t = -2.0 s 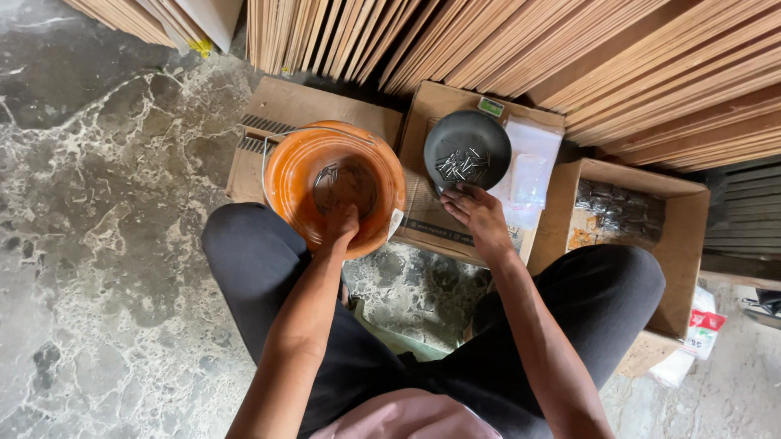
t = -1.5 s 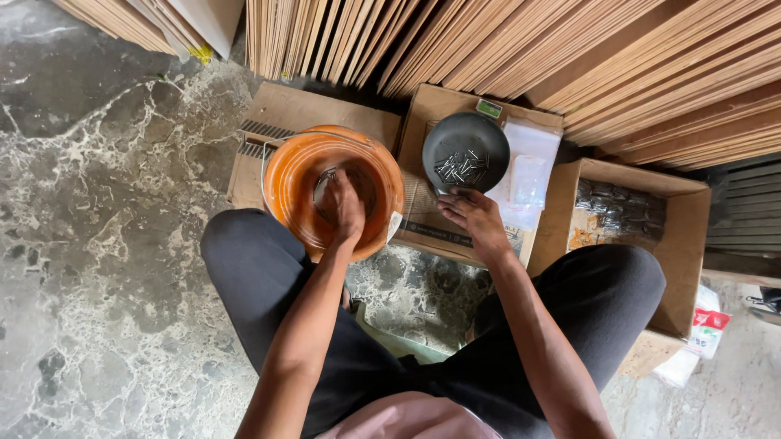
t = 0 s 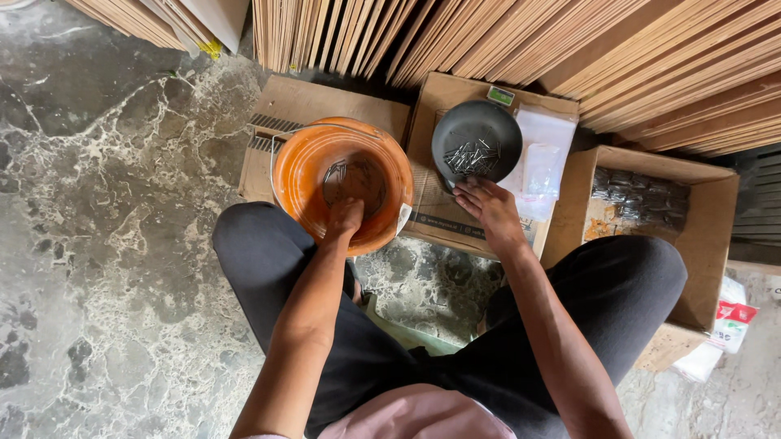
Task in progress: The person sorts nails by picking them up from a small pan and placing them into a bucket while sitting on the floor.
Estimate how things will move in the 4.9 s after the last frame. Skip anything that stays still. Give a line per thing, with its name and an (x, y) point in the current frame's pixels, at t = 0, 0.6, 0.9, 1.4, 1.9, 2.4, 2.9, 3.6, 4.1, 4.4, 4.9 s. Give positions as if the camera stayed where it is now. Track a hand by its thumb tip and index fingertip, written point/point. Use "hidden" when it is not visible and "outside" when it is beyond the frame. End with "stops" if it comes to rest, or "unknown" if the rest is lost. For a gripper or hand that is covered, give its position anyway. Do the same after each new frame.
left hand: (357, 204)/(360, 206) (366, 199)/(359, 195) (366, 189)/(356, 177) (418, 175)/(421, 170) (374, 163)/(369, 160) (363, 199)/(364, 207) (365, 190)/(355, 170) (424, 166)/(424, 168) (362, 192)/(367, 173) (361, 189)/(361, 179) (363, 175)/(365, 184)
right hand: (473, 188)/(468, 177) (464, 190)/(461, 178) (464, 191)/(457, 180) (458, 193)/(452, 181) (479, 171)/(474, 172) (467, 187)/(460, 179) (465, 190)/(459, 178) (471, 183)/(466, 172) (466, 188)/(464, 173) (458, 188)/(456, 175) (455, 193)/(450, 181)

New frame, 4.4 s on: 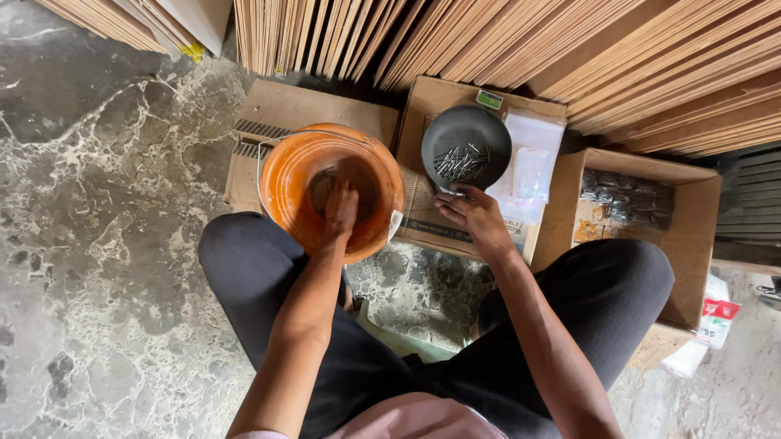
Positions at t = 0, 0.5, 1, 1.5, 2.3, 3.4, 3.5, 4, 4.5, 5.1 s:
left hand: (352, 197)/(352, 186) (353, 183)/(356, 191) (356, 165)/(357, 160) (459, 179)/(462, 178) (342, 200)/(330, 181) (344, 186)/(340, 186) (354, 177)/(352, 172) (445, 200)/(443, 202) (360, 199)/(362, 180) (354, 192)/(347, 192)
right hand: (451, 199)/(448, 185) (448, 203)/(443, 191) (445, 203)/(441, 193) (472, 185)/(462, 176) (471, 186)/(464, 182) (464, 198)/(456, 188) (461, 197)/(454, 187) (451, 199)/(446, 193) (464, 191)/(456, 182) (457, 196)/(452, 183)

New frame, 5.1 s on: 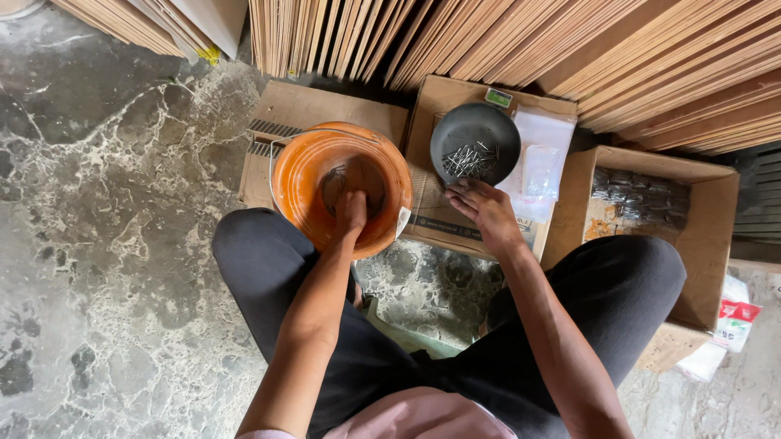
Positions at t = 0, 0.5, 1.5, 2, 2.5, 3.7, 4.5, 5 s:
left hand: (363, 189)/(356, 189) (365, 183)/(365, 170) (368, 192)/(364, 177) (375, 197)/(375, 201) (370, 198)/(373, 206) (366, 193)/(370, 196) (372, 177)/(368, 175) (445, 179)/(438, 175)
right hand: (463, 191)/(458, 178) (457, 197)/(453, 185) (477, 179)/(474, 170) (459, 188)/(457, 178) (455, 194)/(453, 182) (452, 196)/(447, 187) (452, 200)/(446, 188) (475, 182)/(458, 179)

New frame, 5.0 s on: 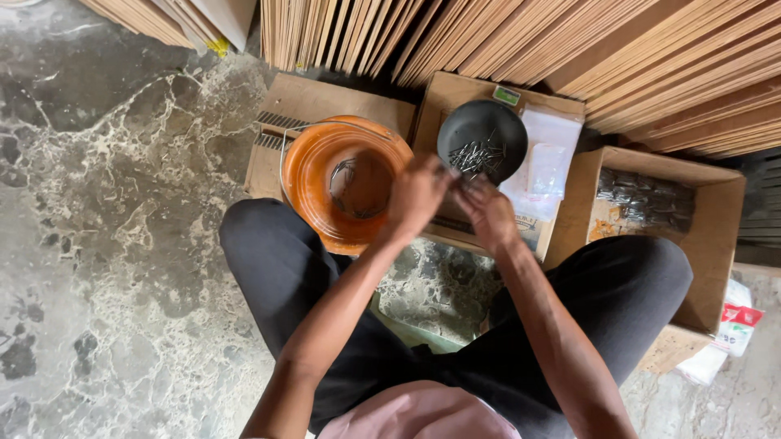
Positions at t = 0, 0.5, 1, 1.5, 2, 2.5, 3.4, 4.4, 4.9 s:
left hand: (453, 174)/(446, 170) (371, 194)/(371, 199) (369, 190)/(370, 197) (391, 181)/(384, 156) (461, 195)/(461, 175) (359, 174)/(349, 171) (359, 178)/(356, 179) (383, 152)/(382, 156) (381, 171)/(372, 174)
right hand: (483, 178)/(466, 175) (473, 177)/(470, 169) (470, 180)/(463, 173) (460, 189)/(459, 174) (463, 185)/(460, 182) (469, 183)/(471, 169) (465, 192)/(466, 176) (483, 175)/(473, 174) (484, 180)/(483, 174)

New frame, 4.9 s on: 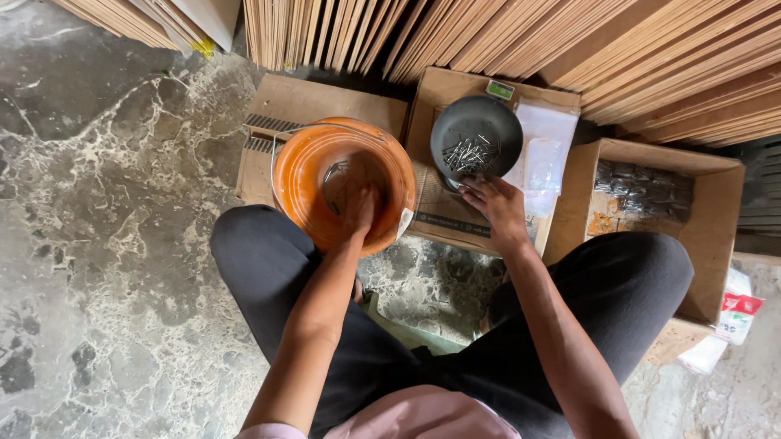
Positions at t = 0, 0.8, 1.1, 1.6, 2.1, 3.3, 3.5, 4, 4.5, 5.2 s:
small bunch of steel nails: (467, 183) (469, 178) (480, 173) (444, 191) (462, 183) (488, 170) (490, 170) (496, 188) (475, 193) (461, 184)
left hand: (373, 173)/(365, 175) (375, 181)/(367, 185) (372, 176)/(359, 180) (424, 186)/(428, 177) (371, 171)/(369, 170) (371, 194)/(372, 193) (367, 188)/(365, 187) (361, 191)/(361, 196) (368, 202)/(362, 190) (391, 161)/(387, 160)
right hand: (478, 180)/(477, 174) (478, 180)/(475, 170) (490, 175)/(484, 164) (448, 190)/(439, 188) (475, 175)/(467, 172) (501, 167)/(492, 160) (496, 170)/(490, 163) (500, 183)/(492, 180) (476, 193)/(473, 184) (474, 176)/(465, 177)

